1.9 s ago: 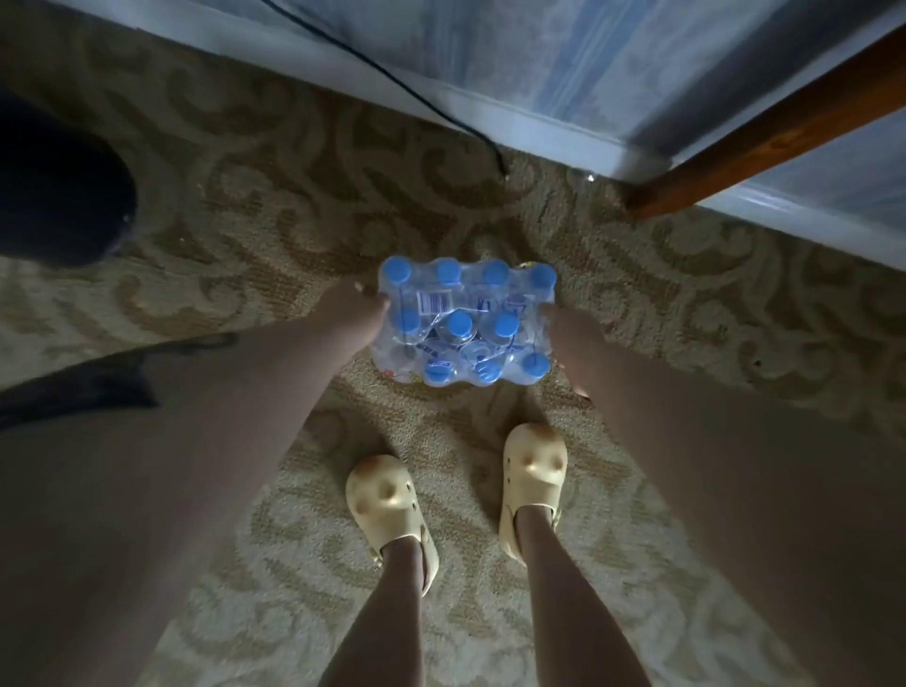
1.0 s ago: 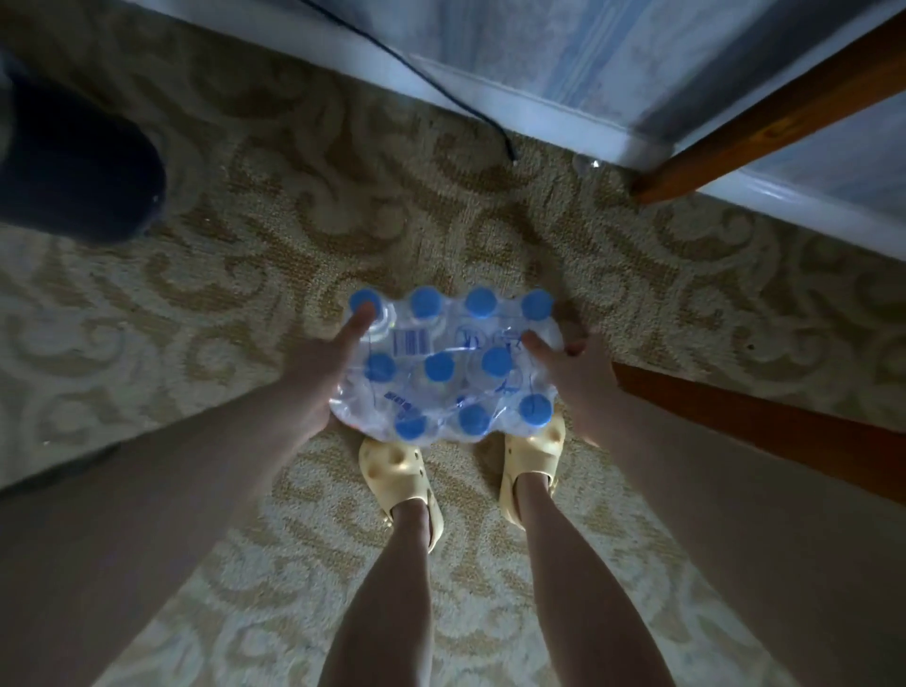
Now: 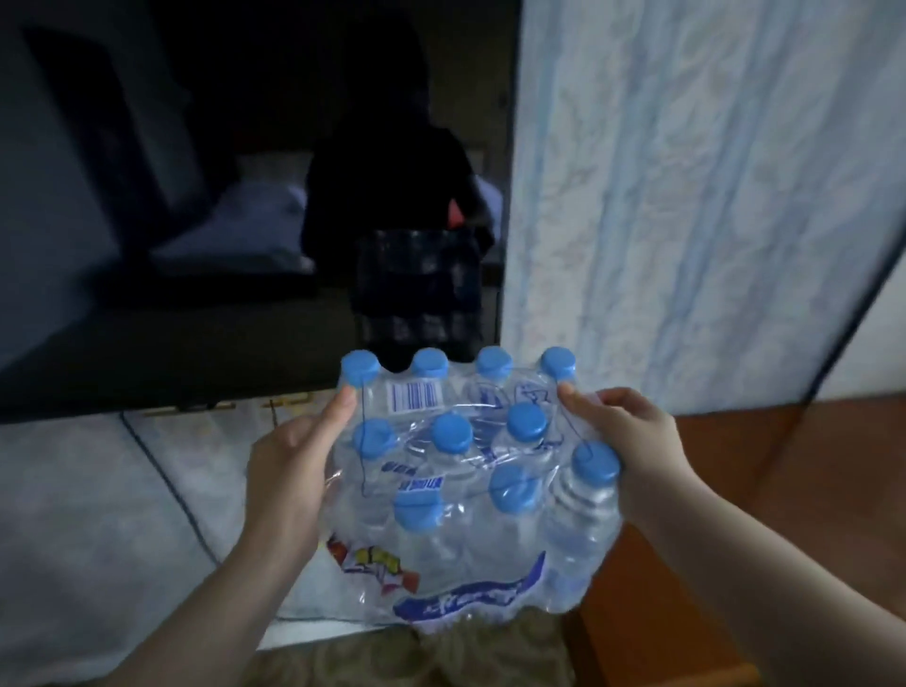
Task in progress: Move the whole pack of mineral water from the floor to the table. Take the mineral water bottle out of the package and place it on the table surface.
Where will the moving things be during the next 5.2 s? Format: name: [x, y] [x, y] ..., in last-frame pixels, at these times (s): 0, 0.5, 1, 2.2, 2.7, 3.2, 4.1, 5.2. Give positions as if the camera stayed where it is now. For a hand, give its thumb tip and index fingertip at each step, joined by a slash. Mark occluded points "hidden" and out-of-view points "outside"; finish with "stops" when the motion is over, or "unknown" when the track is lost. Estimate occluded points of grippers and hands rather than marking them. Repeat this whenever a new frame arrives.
shrink-wrapped pack of water bottles: [467, 489] outside outside [861, 419] [838, 427] [841, 429] outside outside
small water bottle with blue cap: hidden hidden hidden hidden hidden hidden [839, 409] outside
left hand: [356, 390]/[350, 435] [732, 396]/[682, 443] [813, 376]/[770, 423] [699, 402]/[705, 440] [665, 401]/[673, 436] [677, 408]/[646, 428] [770, 399]/[748, 380] [771, 396]/[767, 394]
right hand: [553, 389]/[586, 406] outside outside [803, 399]/[798, 411] [790, 397]/[791, 413] [800, 401]/[796, 408] [791, 424]/[812, 421] [864, 357]/[855, 354]

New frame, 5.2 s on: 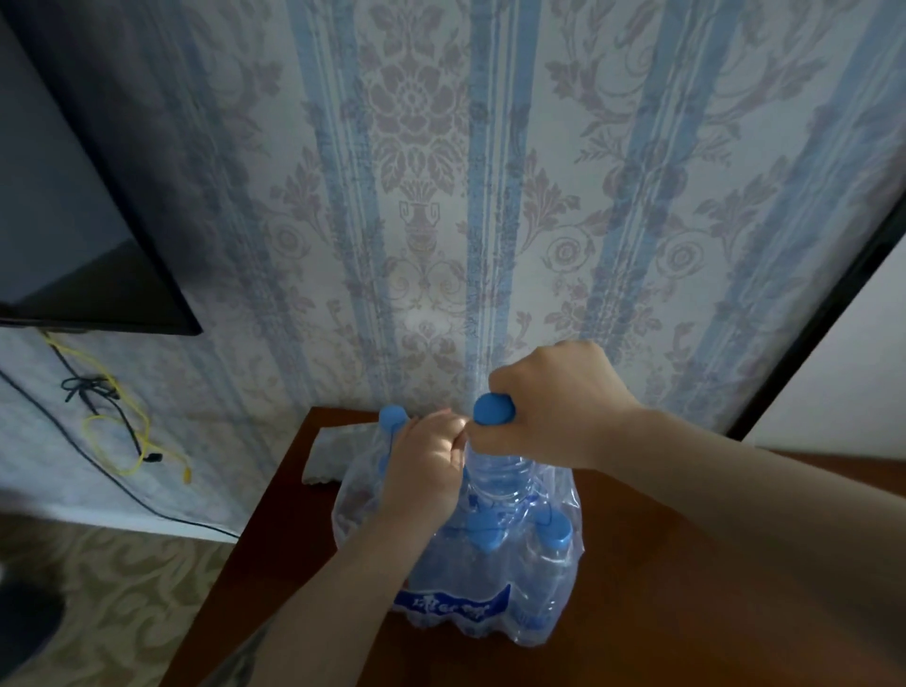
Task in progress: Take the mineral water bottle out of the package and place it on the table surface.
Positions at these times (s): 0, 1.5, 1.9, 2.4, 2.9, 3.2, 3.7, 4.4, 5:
small water bottle with blue cap: [497, 467] [678, 520] [683, 512] [683, 512] [683, 512] [683, 512] [683, 512] [683, 512] [726, 511]
small water bottle with blue cap: hidden hidden [460, 478] [455, 475] [479, 432] [628, 325] [664, 568] [650, 580] [650, 580]
left hand: [455, 440]/[469, 436] [451, 433]/[474, 414] [430, 437]/[450, 417] [432, 443]/[449, 415] [426, 433]/[443, 411] [441, 444]/[448, 416] [584, 524]/[590, 486] outside/[709, 659] outside/[701, 629]
right hand: [472, 422]/[529, 410] [678, 467]/[733, 478] [481, 482]/[489, 488] [445, 467]/[479, 475] [466, 375]/[521, 400] [653, 214]/[770, 252] [666, 499]/[729, 541] [753, 487]/[756, 456] [763, 467]/[777, 460]

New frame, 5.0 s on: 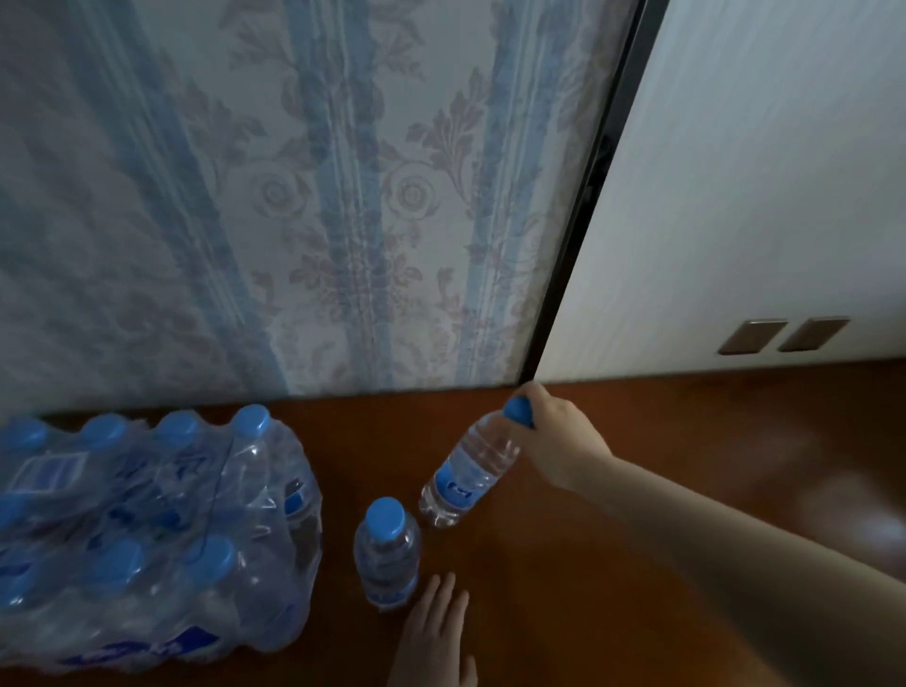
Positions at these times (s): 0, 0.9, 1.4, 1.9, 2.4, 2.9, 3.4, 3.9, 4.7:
small water bottle with blue cap: [474, 465] [507, 364] [508, 356] [508, 356] [508, 356] [508, 356] [508, 356] [508, 356] [510, 348]
small water bottle with blue cap: [386, 554] [386, 554] [386, 554] [394, 525] [463, 371] [464, 356] stops
left hand: [481, 647]/[473, 576] [486, 556]/[460, 501] [484, 559]/[461, 501] [480, 556]/[458, 502] [457, 541]/[410, 469] [457, 540]/[409, 468] [455, 540]/[411, 466] [457, 538]/[410, 465] [451, 545]/[412, 468]
right hand: [496, 417]/[514, 407] [499, 319]/[515, 309] [455, 355]/[454, 321] [399, 495]/[397, 457] [453, 334]/[469, 320] [463, 314]/[469, 295] [460, 314]/[469, 301] [464, 315]/[469, 297] [502, 329]/[512, 299]

